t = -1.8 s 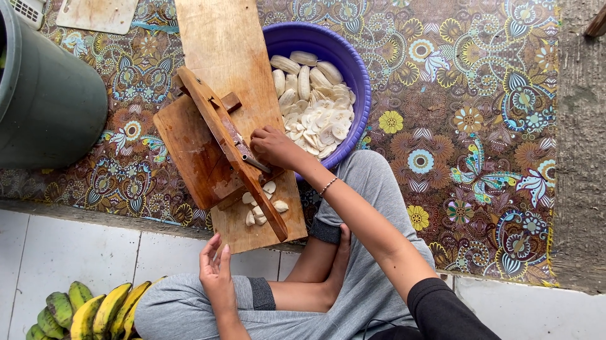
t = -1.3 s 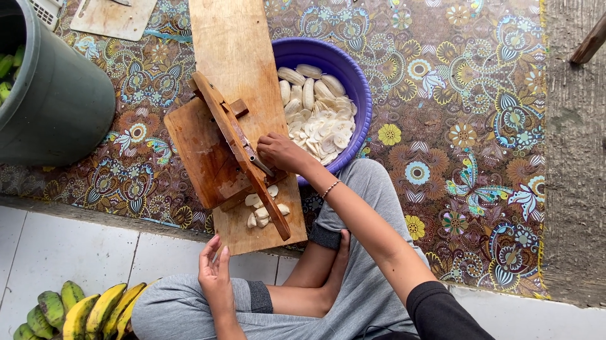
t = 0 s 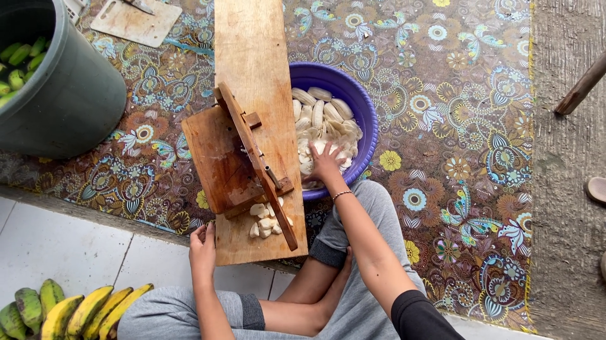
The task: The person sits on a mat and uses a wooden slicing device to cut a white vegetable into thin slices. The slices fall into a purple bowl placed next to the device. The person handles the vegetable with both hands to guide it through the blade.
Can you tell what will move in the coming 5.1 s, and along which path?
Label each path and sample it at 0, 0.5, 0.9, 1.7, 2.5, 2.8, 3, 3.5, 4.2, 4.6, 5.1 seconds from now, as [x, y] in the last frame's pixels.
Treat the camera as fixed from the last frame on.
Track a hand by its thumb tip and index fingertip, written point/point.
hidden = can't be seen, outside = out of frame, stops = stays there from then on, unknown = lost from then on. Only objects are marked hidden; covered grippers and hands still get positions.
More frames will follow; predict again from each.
wooden lever slicer: [254, 159] [254, 159] [254, 159] [254, 159] [254, 159] [254, 159] [254, 159] [254, 159] [250, 140] [245, 138] [241, 134]
peeled white banana: hidden hidden hidden hidden [310, 154] [311, 151] [318, 147] [229, 189] [233, 160] [240, 160] [241, 159]
handful of thin banana slices: [320, 148] [330, 136] [335, 142] hidden hidden hidden hidden hidden hidden hidden hidden
left hand: [210, 223]/[207, 227] [206, 228]/[202, 225] [186, 236]/[179, 233] [311, 265]/[332, 264] [315, 261]/[334, 257] [324, 255]/[339, 249] [330, 253]/[344, 245] [229, 205]/[225, 185] [236, 162]/[228, 154] [248, 173]/[231, 157] [250, 173]/[234, 158]
right hand: [302, 182]/[310, 141] [335, 145]/[334, 127] [296, 165]/[300, 155] [281, 186]/[282, 184] [306, 158]/[314, 155] [308, 152]/[317, 156] [327, 145]/[321, 156] [245, 188]/[243, 182] [269, 214]/[276, 179] [264, 204]/[272, 167] [253, 188]/[265, 156]

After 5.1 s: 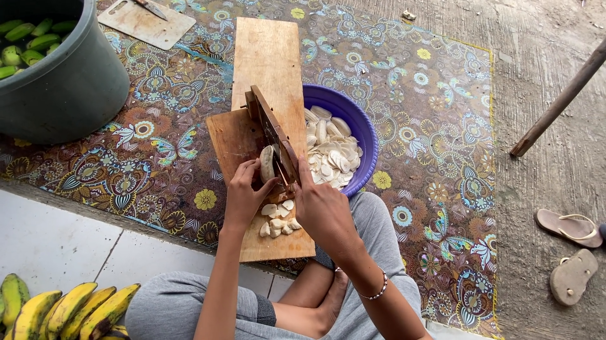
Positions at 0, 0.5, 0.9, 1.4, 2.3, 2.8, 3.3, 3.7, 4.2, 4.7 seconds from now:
left hand: [277, 177]/[260, 162] [277, 180]/[260, 157] [275, 177]/[260, 155] [277, 177]/[261, 152] [280, 180]/[265, 151] [271, 173]/[262, 154] stops
right hand: [296, 186]/[305, 159] [297, 189]/[306, 164] [298, 207]/[304, 178] [297, 212]/[302, 184] [297, 213]/[301, 186] [299, 213]/[302, 186] [299, 194]/[303, 165] [301, 196]/[308, 169] [300, 199]/[305, 171] [300, 201]/[305, 175]

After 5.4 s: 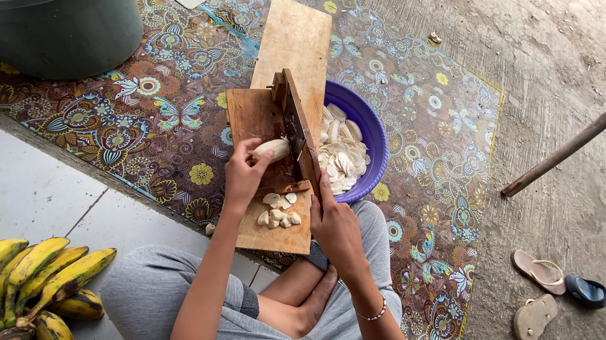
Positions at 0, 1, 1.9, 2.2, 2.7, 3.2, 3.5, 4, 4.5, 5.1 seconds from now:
peeled white banana: [271, 151] [286, 157] stops
left hand: [272, 153]/[262, 143] [281, 160]/[271, 161] [281, 170]/[277, 144] [289, 169]/[279, 141] [289, 174]/[282, 141] stops

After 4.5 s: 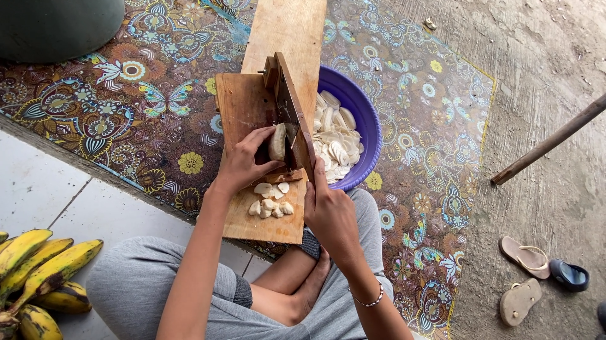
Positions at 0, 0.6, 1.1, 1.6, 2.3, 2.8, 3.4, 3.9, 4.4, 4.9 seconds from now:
right hand: [310, 187]/[320, 160] [302, 197]/[311, 167] [313, 177]/[322, 150] [305, 190]/[315, 160] [310, 184]/[320, 158] [310, 177]/[321, 153] [303, 191]/[313, 163] [310, 184]/[320, 157] [310, 181]/[319, 155] [301, 194]/[310, 165]

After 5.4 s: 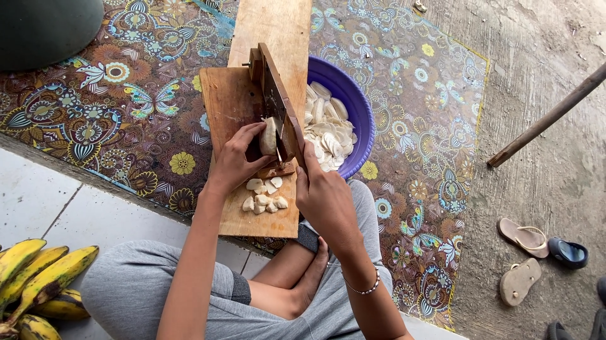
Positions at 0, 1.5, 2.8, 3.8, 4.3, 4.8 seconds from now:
right hand: [301, 168]/[310, 141] [301, 167]/[309, 135] [302, 177]/[312, 143] [293, 190]/[302, 160] [296, 188]/[305, 157] [300, 181]/[307, 149]

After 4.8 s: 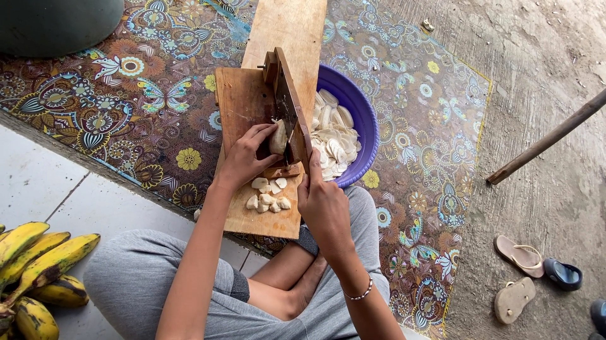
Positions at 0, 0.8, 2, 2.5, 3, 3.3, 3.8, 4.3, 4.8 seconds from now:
right hand: [308, 180]/[316, 150] [296, 194]/[308, 166] [298, 191]/[308, 163] [309, 170]/[318, 144] [301, 188]/[312, 158] [296, 193]/[307, 164] [310, 170]/[318, 141] [305, 188]/[314, 157] [302, 194]/[311, 163]

